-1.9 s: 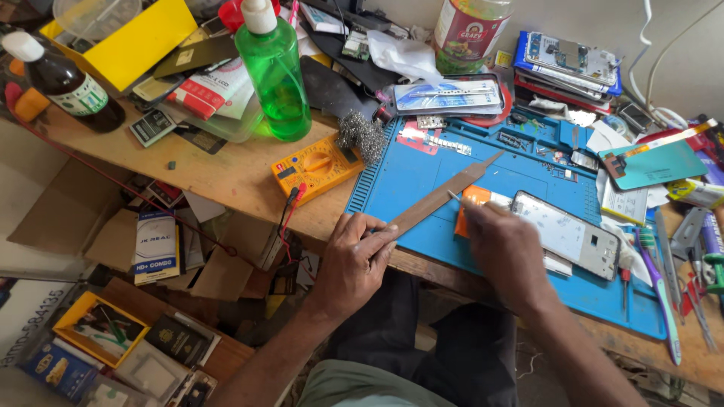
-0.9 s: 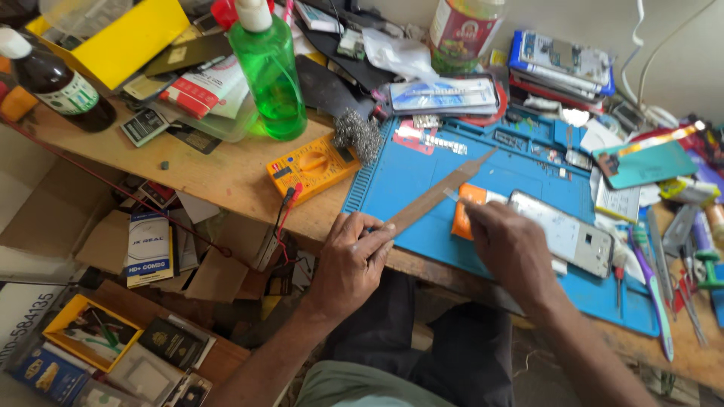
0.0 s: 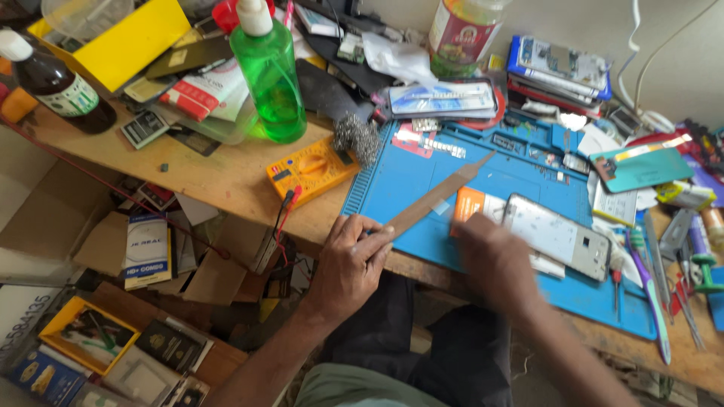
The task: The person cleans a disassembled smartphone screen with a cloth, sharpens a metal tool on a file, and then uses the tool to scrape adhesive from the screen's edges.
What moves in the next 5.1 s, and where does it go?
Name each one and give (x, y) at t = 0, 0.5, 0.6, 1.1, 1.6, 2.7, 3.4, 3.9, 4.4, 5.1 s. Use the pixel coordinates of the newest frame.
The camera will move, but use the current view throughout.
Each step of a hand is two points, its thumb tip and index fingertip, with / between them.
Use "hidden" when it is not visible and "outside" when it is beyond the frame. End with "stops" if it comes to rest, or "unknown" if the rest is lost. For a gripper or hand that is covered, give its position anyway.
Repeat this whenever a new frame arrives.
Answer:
silver metal tweezers: (449, 214) (432, 224) (453, 200) (432, 225) (467, 199) (451, 209) (449, 201) (435, 220) (440, 216) (466, 250)
left hand: (392, 248)/(394, 228) (392, 248)/(395, 226) (394, 248)/(396, 228) (393, 246)/(396, 225) (393, 250)/(396, 230) (423, 255)/(419, 224) (389, 248)/(396, 224) (387, 249)/(396, 225) (390, 249)/(400, 225) (452, 256)/(454, 244)
right hand: (454, 225)/(445, 212) (460, 232)/(451, 232) (458, 230)/(459, 235) (457, 238)/(457, 233) (464, 231)/(457, 225) (462, 231)/(458, 215) (454, 236)/(445, 222) (459, 231)/(450, 226) (446, 230)/(440, 212) (482, 266)/(468, 257)

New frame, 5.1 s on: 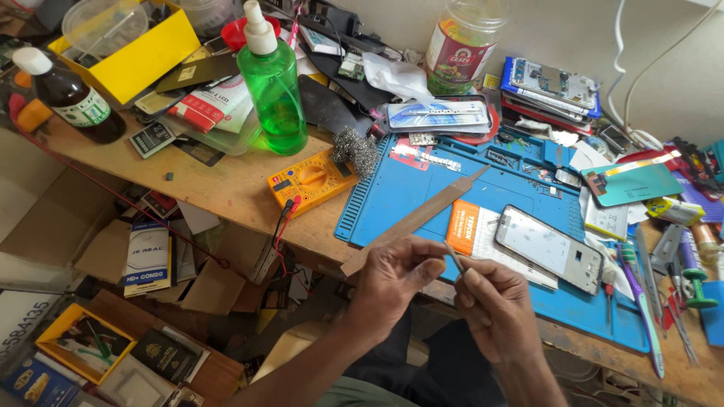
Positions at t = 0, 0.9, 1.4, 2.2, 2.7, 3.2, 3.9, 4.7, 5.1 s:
silver metal tweezers: (458, 262) (461, 284) (458, 279) hidden hidden hidden (465, 241) (464, 235) (438, 220)
left hand: (442, 267)/(445, 255) (455, 264)/(452, 266) (452, 262)/(446, 261) (388, 257)/(391, 235) (388, 258)/(393, 237) (388, 259)/(393, 237) (432, 258)/(430, 238) (449, 262)/(445, 236) (391, 258)/(395, 236)
right hand: (474, 278)/(460, 269) (473, 277)/(456, 277) (466, 275)/(454, 267) (447, 237)/(442, 228) (453, 240)/(446, 234) (453, 237)/(450, 232) (482, 256)/(468, 247) (469, 257)/(470, 232) (450, 244)/(444, 226)

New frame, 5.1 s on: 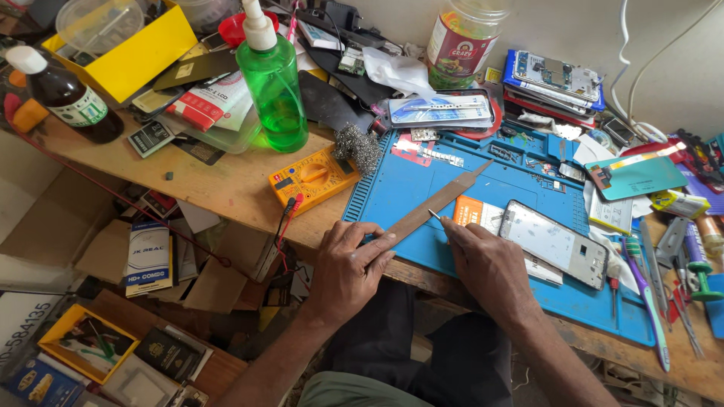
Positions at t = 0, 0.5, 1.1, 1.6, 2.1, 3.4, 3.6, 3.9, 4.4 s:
silver metal tweezers: (438, 218) (439, 225) (420, 234) (445, 210) (429, 221) (453, 224) (471, 252) (485, 275) (507, 303)
left hand: (391, 258)/(394, 236) (392, 255)/(394, 235) (392, 255)/(394, 235) (391, 254)/(393, 233) (390, 256)/(394, 236) (390, 261)/(391, 236) (422, 270)/(418, 246) (477, 269)/(477, 269) (490, 271)/(493, 272)
right hand: (450, 242)/(444, 225) (444, 234)/(436, 218) (443, 248)/(430, 230) (452, 241)/(437, 222) (452, 238)/(441, 222) (467, 236)/(464, 219) (474, 269)/(478, 246) (479, 290)/(489, 267) (510, 332)/(523, 296)

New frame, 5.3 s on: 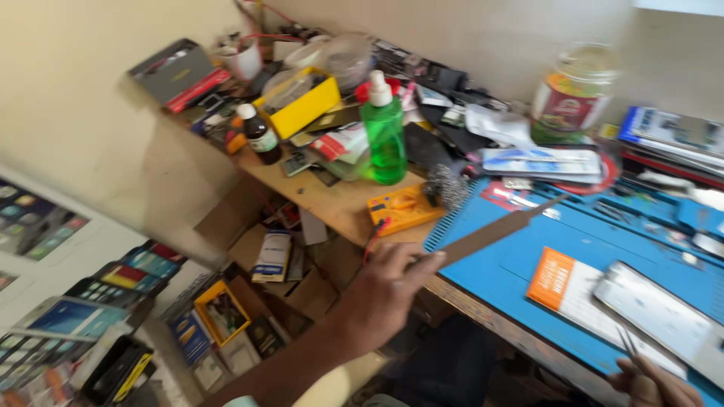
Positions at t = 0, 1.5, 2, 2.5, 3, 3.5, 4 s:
long flat rusty metal file: (481, 237) (347, 205) stops
silver metal tweezers: (633, 356) (679, 306) (683, 322) (641, 334) (615, 327) (613, 329) (620, 325)
disassembled smartphone screen frame: (667, 326) (627, 302) (615, 297) (613, 302) stops
left hand: (405, 281)/(432, 254) (569, 317)/(605, 227) (548, 307)/(573, 253) (553, 323)/(562, 277) (558, 338)/(561, 288) stops
right hand: (636, 358)/(628, 345) (642, 345)/(661, 306) (715, 326)/(680, 303) (612, 303)/(618, 293) (589, 303)/(597, 293) (589, 302)/(594, 290) (589, 298)/(591, 288)

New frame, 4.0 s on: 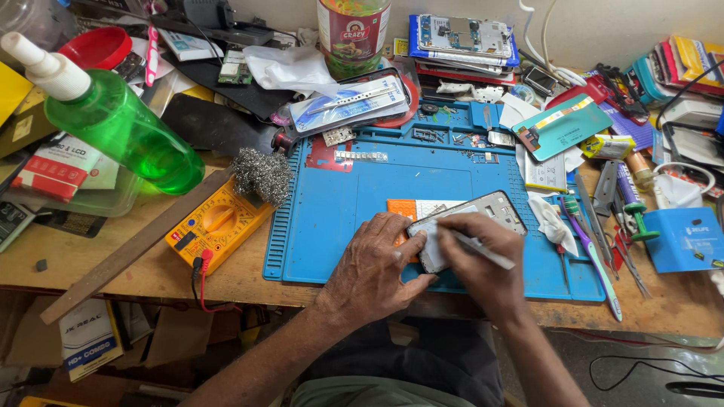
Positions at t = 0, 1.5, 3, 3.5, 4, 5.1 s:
silver metal tweezers: (476, 246) (468, 205) (471, 203) (585, 239) (546, 273) (534, 266)
disassembled smartphone screen frame: (467, 232) (460, 232) (451, 235) (455, 232) (429, 233) (430, 232)
left hand: (431, 283)/(423, 235) (426, 276)/(421, 239) (415, 276)/(413, 239) (443, 277)/(452, 227) (450, 266)/(473, 230) (442, 259)/(453, 237)
right hand: (447, 231)/(446, 219) (459, 210)/(459, 201) (442, 211)/(443, 201) (540, 226)/(543, 215) (513, 253)/(517, 240) (502, 250)/(505, 239)

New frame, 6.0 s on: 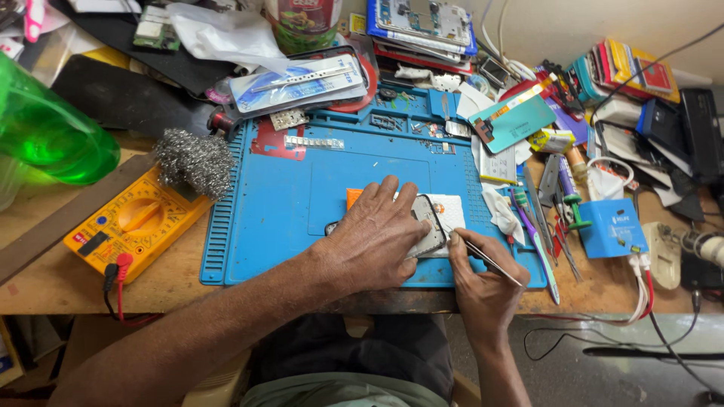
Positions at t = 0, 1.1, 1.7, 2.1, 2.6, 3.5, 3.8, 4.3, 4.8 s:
silver metal tweezers: (488, 259) (481, 245) (480, 237) (473, 218) (475, 221) (470, 220) (471, 216) (470, 233) (468, 231)
right hand: (456, 231)/(460, 222) (449, 221)/(451, 210) (444, 213)/(448, 204) (440, 206)/(443, 193) (441, 208)/(443, 195) (439, 207)/(442, 194) (441, 211)/(442, 201) (437, 216)/(439, 202) (439, 217)/(440, 202)

